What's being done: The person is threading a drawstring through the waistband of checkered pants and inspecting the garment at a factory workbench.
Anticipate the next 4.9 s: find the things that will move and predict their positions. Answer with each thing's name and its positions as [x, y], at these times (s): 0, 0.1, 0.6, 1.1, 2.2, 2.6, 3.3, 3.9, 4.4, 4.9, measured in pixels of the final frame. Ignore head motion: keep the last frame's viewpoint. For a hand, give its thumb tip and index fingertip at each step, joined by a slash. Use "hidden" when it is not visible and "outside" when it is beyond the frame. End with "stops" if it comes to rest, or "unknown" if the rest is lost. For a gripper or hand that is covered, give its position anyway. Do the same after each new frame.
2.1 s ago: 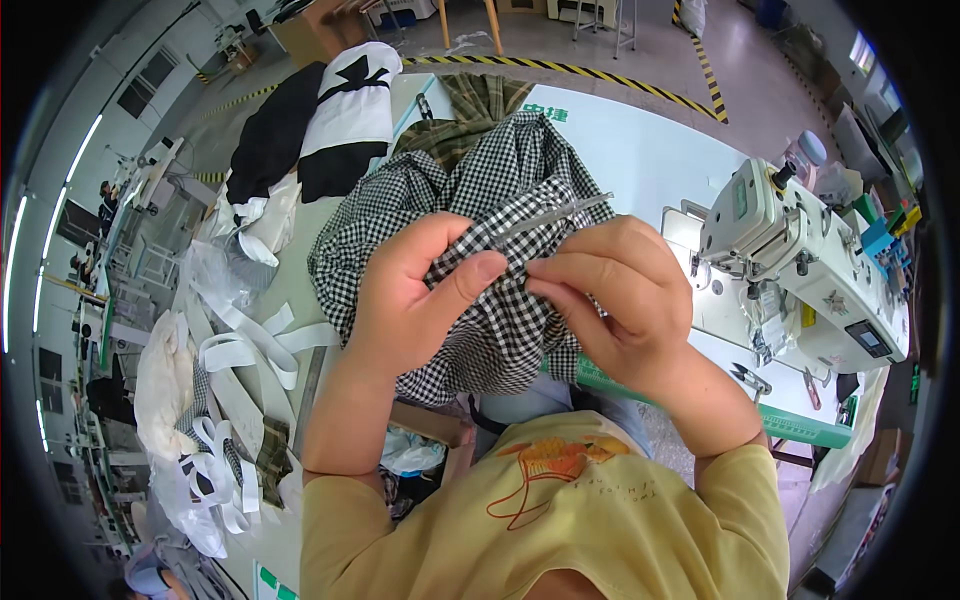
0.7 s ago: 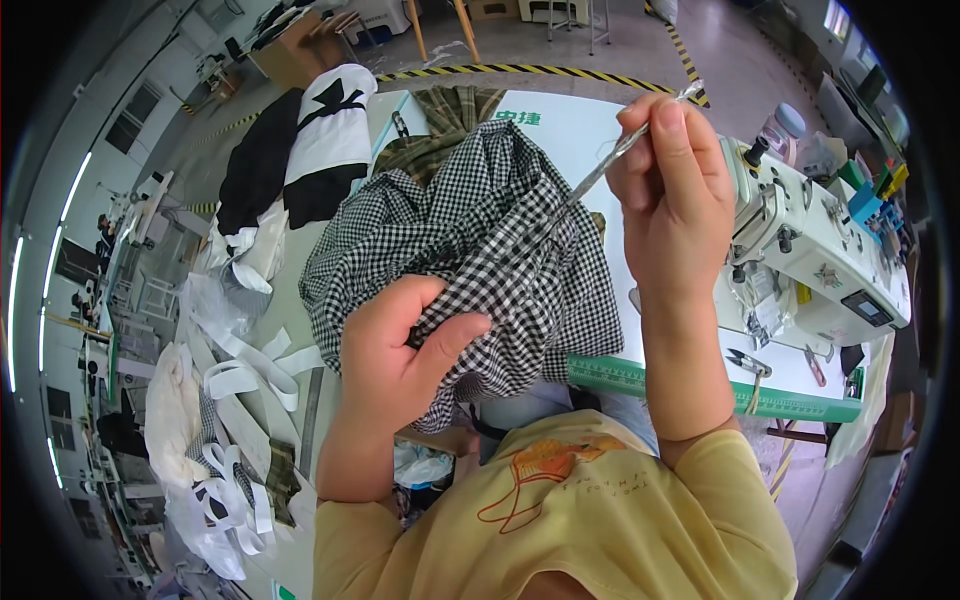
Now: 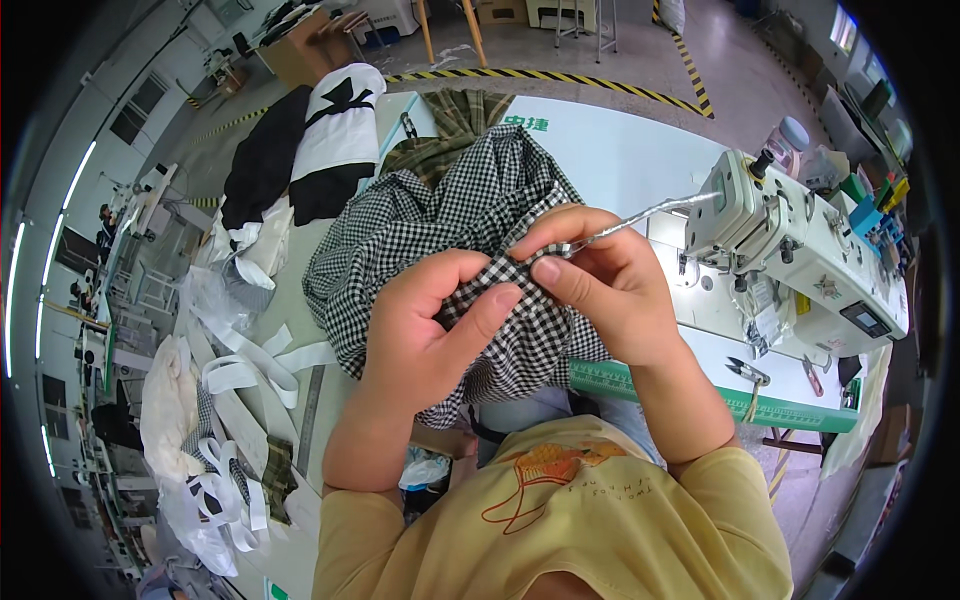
black-and-white checkered pants: [458, 247] [456, 247] [453, 246] [460, 241] [463, 267] [471, 270] [480, 273] [501, 278] [483, 269] [488, 301]
thin metal threading tool: [645, 214] [648, 239] [640, 271] [640, 280] hidden hidden [686, 263] [738, 343] stops
checkered fabric drawstring: [561, 249] [559, 250] [554, 251] [547, 244] [603, 192] [553, 231] [557, 276] hidden hidden hidden
left hand: [510, 297]/[496, 277] [505, 297]/[492, 278] [499, 293]/[490, 273] [486, 274]/[488, 274] [465, 275]/[448, 260] [459, 266]/[447, 249] [424, 275]/[416, 262] [525, 346]/[501, 323] [520, 340]/[476, 330] [440, 374]/[428, 308]
right hand: [542, 266]/[529, 229] [537, 274]/[519, 255] [546, 263]/[525, 244] [537, 256]/[526, 247] [658, 171]/[638, 126] [563, 252]/[554, 203] [672, 303]/[670, 274] [563, 338]/[568, 321] [577, 324]/[584, 262] [667, 316]/[677, 304]

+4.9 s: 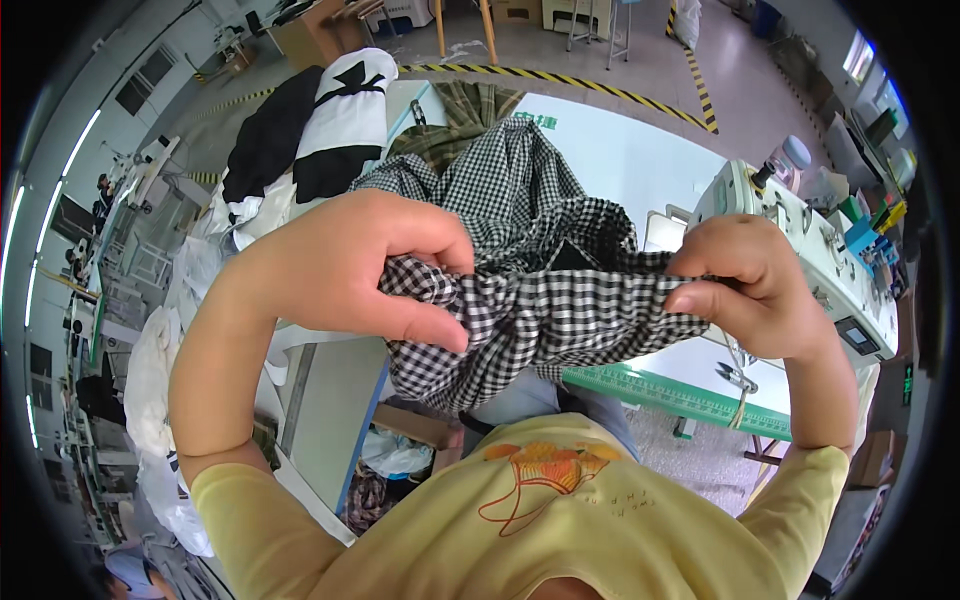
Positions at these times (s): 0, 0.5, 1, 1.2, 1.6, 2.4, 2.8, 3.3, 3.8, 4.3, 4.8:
black-and-white checkered pants: [502, 277] [519, 295] [537, 293] [515, 293] [503, 267] [465, 250] [498, 274] [448, 243] [462, 295] [462, 240] [472, 267]
checkered fabric drawstring: hidden [702, 255] hidden hidden hidden hidden hidden hidden hidden [757, 174] [698, 225]
left hand: [448, 347]/[441, 282] [446, 409]/[474, 383] [430, 335]/[444, 266] [420, 264]/[423, 238] [389, 268]/[356, 221] [244, 212]/[224, 220] [503, 351]/[478, 255] [291, 248]/[262, 220] [525, 255]/[499, 235] [303, 253]/[280, 223] [404, 272]/[380, 253]
right hand: [671, 306]/[680, 295] [688, 418]/[677, 405] [729, 380]/[742, 352] [739, 355]/[759, 324] [750, 346]/[773, 316] [762, 263]/[767, 241] [673, 263]/[691, 213] [750, 198]/[761, 184] [645, 210]/[652, 173] [736, 116]/[701, 70] [617, 177]/[597, 124]

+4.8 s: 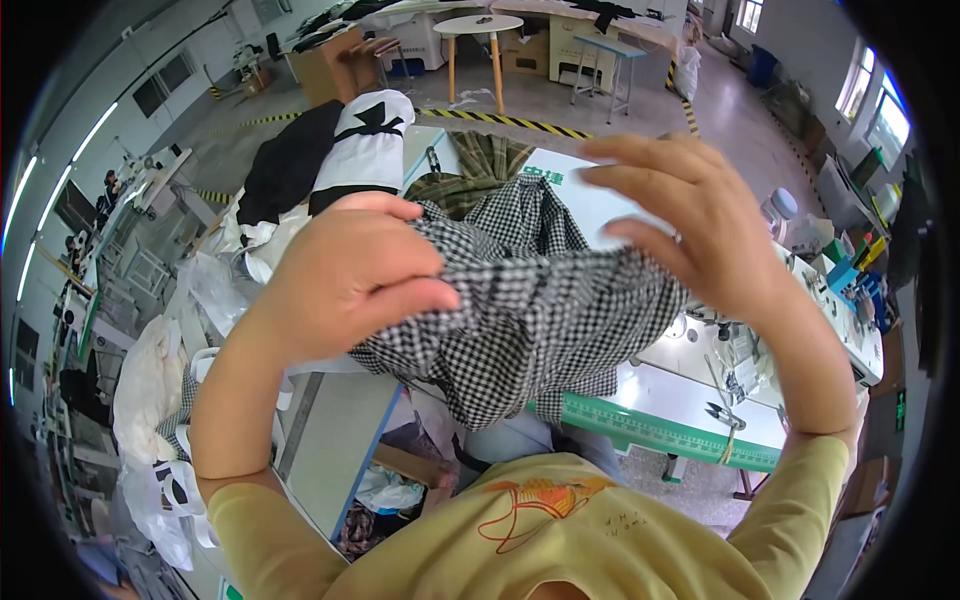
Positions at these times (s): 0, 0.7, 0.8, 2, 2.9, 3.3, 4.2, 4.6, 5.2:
black-and-white checkered pants: [502, 307] [538, 357] [549, 358] [503, 284] [506, 273] [483, 122] [479, 291] [482, 289] [484, 280]
checkered fabric drawstring: [696, 267] [626, 320] [639, 323] hidden hidden hidden [445, 277] [444, 276] [475, 300]
left hand: [444, 308]/[421, 290] [549, 478]/[542, 485] [555, 473]/[551, 490] [219, 179]/[219, 197] [337, 182]/[309, 165] outside [409, 356]/[406, 347] [420, 346]/[424, 326] [428, 304]/[439, 284]
right hand: [624, 235]/[611, 191] [646, 536]/[640, 535] [650, 538]/[645, 537] [778, 266]/[785, 266] [800, 211]/[793, 221] [762, 71]/[767, 58] [621, 378]/[609, 358] [621, 376]/[611, 357] [627, 368]/[617, 347]

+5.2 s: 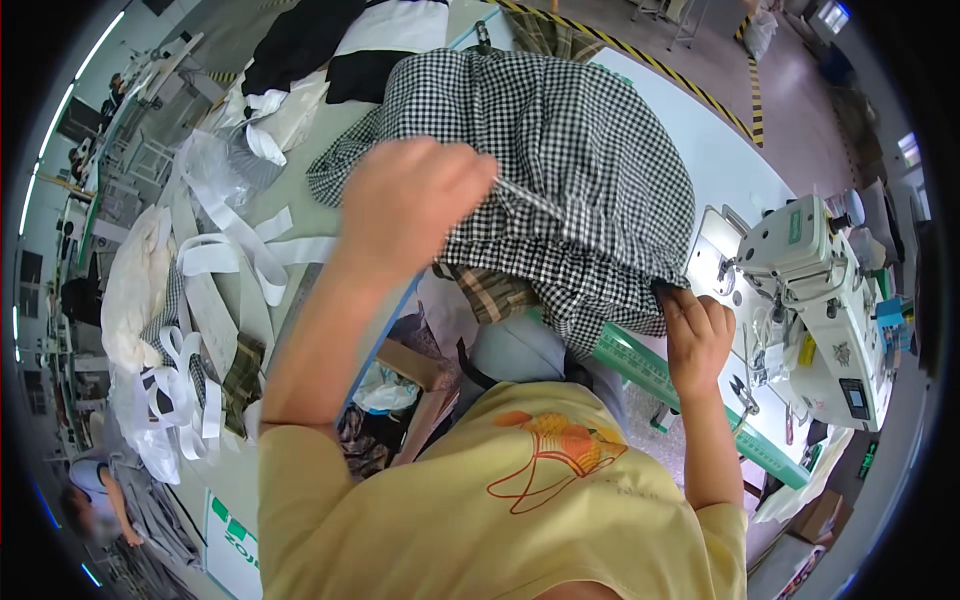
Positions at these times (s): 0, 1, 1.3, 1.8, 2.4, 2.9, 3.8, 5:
black-and-white checkered pants: [533, 172] [533, 169] [547, 166] [529, 170] [531, 196] [540, 170] [514, 204] [548, 205]
checkered fabric drawstring: [525, 195] [492, 173] [487, 143] [438, 122] [478, 197] [477, 158] [536, 197] [460, 210]
left hand: [469, 190]/[487, 167] [517, 334]/[541, 256] [482, 296]/[504, 242] [348, 217]/[342, 196] [471, 314]/[461, 273] [449, 259]/[465, 267] [440, 284]/[482, 321] [381, 131]/[460, 129]
right hand: [674, 315]/[670, 288] [687, 316]/[683, 292] [720, 324]/[719, 287] [733, 336]/[741, 320] [658, 358]/[661, 330] [491, 180]/[484, 200] [631, 199]/[649, 200] [649, 341]/[631, 373]

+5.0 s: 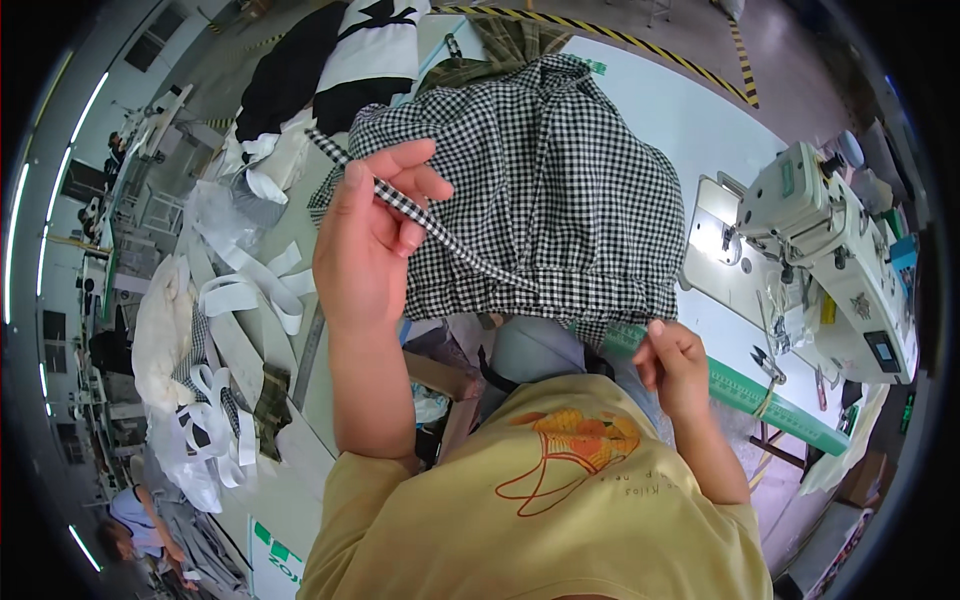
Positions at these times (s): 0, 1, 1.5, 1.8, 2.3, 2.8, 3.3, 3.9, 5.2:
black-and-white checkered pants: [533, 202] [535, 201] [540, 188] [517, 166] [486, 137] [489, 122] [511, 146] [517, 184] [385, 2]
checkered fabric drawstring: [427, 222] [501, 267] hidden hidden hidden hidden hidden hidden [425, 16]
left hand: [344, 165]/[418, 147] [470, 261]/[483, 238] [485, 193]/[503, 166] [342, 84]/[384, 59] [284, 36]/[309, 23] [350, 37]/[371, 11] [349, 104]/[396, 64] [401, 290]/[394, 275] unknown
right hand: [654, 322]/[640, 357] [600, 338]/[628, 309] [598, 318]/[616, 265] [640, 310]/[630, 286] [638, 351]/[659, 339] [663, 244]/[664, 226] [685, 276]/[687, 248] [531, 235]/[503, 261] [503, 72]/[499, 32]

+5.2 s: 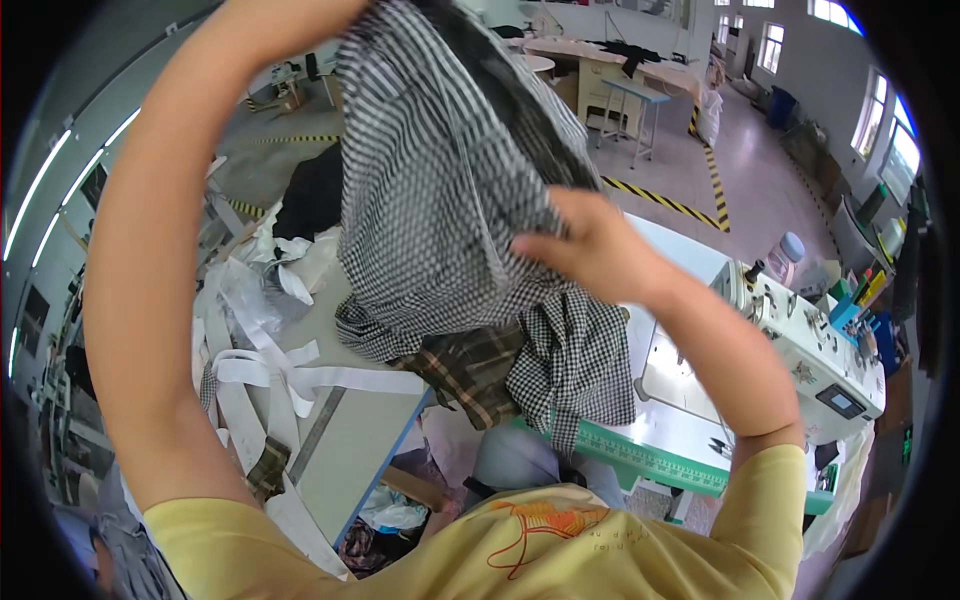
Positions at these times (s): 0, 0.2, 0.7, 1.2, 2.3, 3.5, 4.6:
black-and-white checkered pants: [450, 187] [430, 140] [472, 153] [525, 120] [502, 265] [519, 323] [501, 326]
checkered fabric drawstring: [477, 210] [421, 107] [414, 171] [412, 140] hidden hidden [532, 374]
left hand: outside outside [291, 69]/[281, 67] outside [362, 275]/[354, 229] [288, 360]/[288, 329] [415, 238]/[407, 230]
right hand: [515, 251]/[514, 222] [599, 42]/[589, 31] [699, 32]/[698, 20] outside [686, 268]/[671, 243] [680, 360]/[682, 327] [615, 251]/[619, 236]

